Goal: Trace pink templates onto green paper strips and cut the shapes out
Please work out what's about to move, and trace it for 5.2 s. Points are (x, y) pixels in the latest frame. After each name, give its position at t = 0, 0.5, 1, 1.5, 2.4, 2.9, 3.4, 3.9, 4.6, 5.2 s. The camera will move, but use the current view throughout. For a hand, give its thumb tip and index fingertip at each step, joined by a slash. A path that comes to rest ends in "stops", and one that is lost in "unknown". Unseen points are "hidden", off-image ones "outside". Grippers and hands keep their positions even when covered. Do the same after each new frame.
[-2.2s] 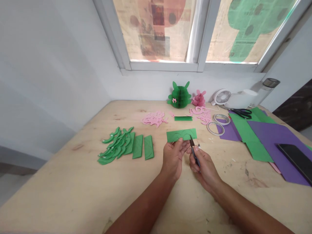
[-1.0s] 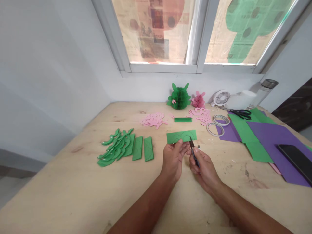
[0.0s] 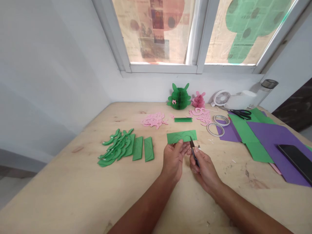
left hand: (186, 141)/(183, 142) (186, 140)/(183, 142) (186, 140)/(183, 142) (186, 140)/(183, 142) (185, 140)/(181, 142) (183, 139)/(181, 143) (185, 140)/(181, 142) (188, 141)/(188, 144) stops

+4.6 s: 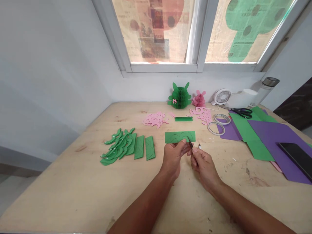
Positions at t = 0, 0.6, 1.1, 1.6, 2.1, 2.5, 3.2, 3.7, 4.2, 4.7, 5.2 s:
left hand: (189, 140)/(189, 143) (189, 140)/(188, 142) (187, 141)/(187, 143) (187, 141)/(187, 140) (186, 141)/(186, 142) (187, 141)/(187, 143) (187, 141)/(186, 143) (187, 142)/(186, 144) (186, 142)/(186, 143) (185, 143)/(185, 142) (184, 146)/(185, 145)

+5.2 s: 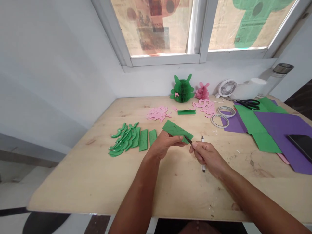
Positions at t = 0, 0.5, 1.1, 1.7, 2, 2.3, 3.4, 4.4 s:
green paper strip with traced outlines: (177, 131) (177, 132) (178, 134) (191, 136) (193, 135) (186, 129) stops
blue-handled thread snips: (193, 145) (193, 146) (196, 142) (203, 137) (204, 137) (201, 140) (197, 145) (196, 145)
left hand: (185, 138)/(186, 137) (184, 140)/(186, 139) (185, 141)/(185, 139) (196, 143)/(194, 143) (194, 139)/(188, 141) (188, 133)/(182, 137) stops
right hand: (192, 142)/(191, 153) (192, 143)/(192, 155) (197, 141)/(193, 151) (196, 140)/(198, 146) (198, 138)/(198, 143) (203, 135)/(196, 145) (197, 139)/(192, 150) (196, 138)/(192, 151)

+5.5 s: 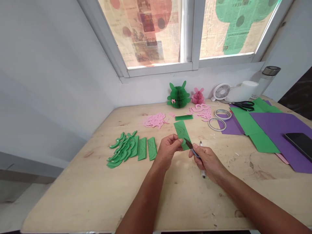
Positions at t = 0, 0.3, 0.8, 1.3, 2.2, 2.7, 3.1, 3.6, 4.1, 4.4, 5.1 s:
green paper strip with traced outlines: (183, 135) (182, 135) (182, 136) (182, 135) (184, 138) (194, 142) (190, 138) (185, 133) (186, 134) (186, 135) (188, 136)
blue-handled thread snips: (193, 150) (193, 150) (192, 151) (193, 150) (201, 142) (206, 139) (204, 139) (195, 149) stops
left hand: (185, 140)/(180, 144) (184, 140)/(179, 145) (184, 140)/(178, 145) (185, 141)/(178, 145) (186, 142)/(180, 146) (192, 146)/(189, 149) (191, 142)/(186, 146) (185, 138)/(182, 142) (186, 139)/(182, 142) (186, 140)/(182, 143) (188, 142)/(184, 145)
right hand: (193, 143)/(190, 157) (192, 144)/(190, 158) (192, 144)/(190, 157) (192, 144)/(190, 158) (200, 138)/(196, 147) (197, 142)/(200, 147) (203, 137)/(198, 145) (195, 141)/(192, 155) stops

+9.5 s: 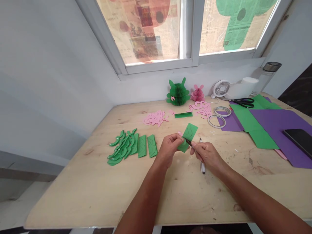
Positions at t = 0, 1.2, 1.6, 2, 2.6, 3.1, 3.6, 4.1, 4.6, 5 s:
green paper strip with traced outlines: (188, 136) (188, 138) (186, 142) (189, 145) (194, 140) (199, 138) (199, 138) (198, 138) (198, 137) (196, 133)
blue-handled thread snips: (193, 146) (193, 146) (193, 145) (199, 139) (206, 134) (214, 131) (213, 132) (212, 133) (213, 132) (216, 131)
left hand: (186, 140)/(182, 144) (186, 140)/(182, 145) (186, 140)/(182, 145) (191, 142)/(188, 146) (193, 143)/(191, 145) (191, 141)/(190, 143) (194, 142)/(194, 144) (197, 148)/(193, 149) (194, 144)/(190, 146) (189, 140)/(186, 140)
right hand: (191, 142)/(191, 155) (191, 143)/(192, 155) (192, 142)/(193, 154) (198, 136)/(195, 147) (199, 136)/(200, 142) (203, 136)/(206, 138) (202, 136)/(206, 138) (202, 137)/(205, 139) (202, 137)/(206, 140) (205, 134)/(206, 137)

